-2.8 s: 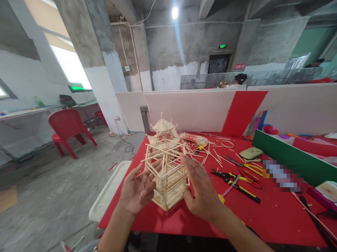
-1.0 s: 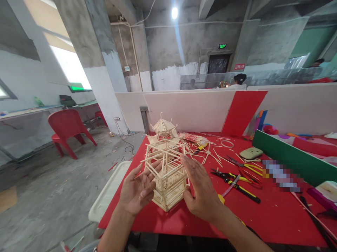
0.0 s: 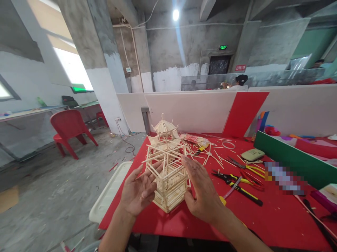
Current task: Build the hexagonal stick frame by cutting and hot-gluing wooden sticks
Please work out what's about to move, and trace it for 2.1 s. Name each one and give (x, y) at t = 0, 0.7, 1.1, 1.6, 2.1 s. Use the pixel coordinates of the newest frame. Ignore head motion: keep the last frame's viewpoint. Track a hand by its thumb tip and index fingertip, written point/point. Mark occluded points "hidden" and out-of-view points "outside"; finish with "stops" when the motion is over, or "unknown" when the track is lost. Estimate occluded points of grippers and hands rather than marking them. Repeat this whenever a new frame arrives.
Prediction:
right hand: (193, 190)/(183, 161) (193, 189)/(183, 161) (193, 190)/(183, 162) (196, 187)/(189, 160) (198, 187)/(190, 160)

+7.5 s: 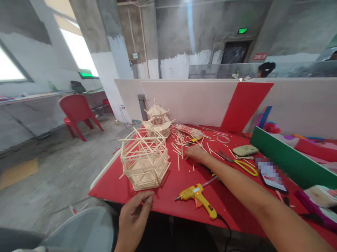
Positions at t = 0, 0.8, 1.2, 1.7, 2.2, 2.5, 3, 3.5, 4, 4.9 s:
thin wooden stick: hidden (167, 173) (148, 180) (147, 171) (140, 174) (139, 172) (140, 172) (140, 173) (149, 187) (173, 195)
left hand: (153, 198)/(153, 195) (151, 183)/(156, 176) (150, 174)/(152, 173) (144, 170)/(145, 163) (138, 168)/(143, 163) (137, 167)/(142, 160) (137, 165)/(143, 154) (140, 168)/(145, 160) (145, 185)/(148, 179) (178, 196)/(176, 189)
right hand: (186, 158)/(186, 153) (165, 183)/(163, 183) (148, 194)/(148, 202) (145, 173)/(146, 186) (146, 167)/(146, 179) (146, 166)/(145, 174) (146, 165)/(145, 174) (147, 166)/(147, 175) (159, 198)/(162, 216) (231, 187)/(229, 173)

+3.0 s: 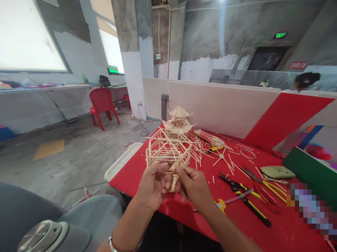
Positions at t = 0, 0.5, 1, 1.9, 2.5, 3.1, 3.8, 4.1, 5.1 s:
thin wooden stick: (168, 172) (169, 174) (177, 191) (201, 205) (169, 187) (174, 166) (173, 160) (167, 158) (166, 156)
left hand: (167, 165)/(171, 154) (169, 169)/(174, 161) (175, 188)/(174, 181) (207, 207)/(202, 198) (172, 184)/(172, 187) (178, 167)/(176, 167) (175, 170)/(172, 165) (172, 171)/(169, 163) (168, 167)/(169, 164)
right hand: (176, 167)/(171, 175) (177, 168)/(173, 177) (190, 205)/(189, 226) (261, 210)/(258, 193) (216, 187)/(208, 186) (189, 174)/(179, 163) (193, 165)/(176, 152) (194, 164)/(177, 150) (193, 167)/(176, 147)

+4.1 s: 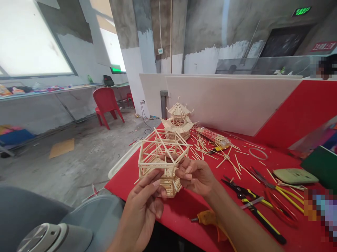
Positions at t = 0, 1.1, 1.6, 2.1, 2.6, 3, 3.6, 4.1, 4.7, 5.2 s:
left hand: (161, 182)/(161, 170) (157, 177)/(159, 173) (157, 174)/(163, 161) (155, 172)/(163, 158) (157, 172)/(165, 162) (158, 172)/(162, 169) (157, 171)/(162, 171) (157, 170)/(166, 158) stops
right hand: (189, 173)/(170, 155) (187, 176)/(169, 152) (188, 178)/(171, 152) (187, 177)/(172, 149) (188, 177)/(174, 149) (186, 177)/(173, 148) (188, 176)/(175, 148) (186, 176)/(172, 149) stops

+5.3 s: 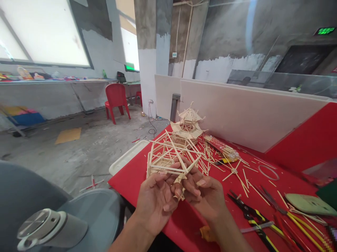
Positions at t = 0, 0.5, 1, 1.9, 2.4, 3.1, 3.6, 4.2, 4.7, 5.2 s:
hexagonal wooden stick frame: (172, 160) (168, 163) (167, 165) (167, 166) (167, 165) (167, 162) (167, 161) (167, 162) (165, 161) (162, 166)
right hand: (201, 186)/(185, 156) (200, 185)/(186, 159) (200, 185)/(186, 162) (201, 187)/(189, 167) (200, 186)/(186, 164) (199, 185)/(187, 160) (200, 190)/(192, 170) (174, 145)/(180, 141) (172, 148)/(175, 143) (174, 150)/(175, 145)

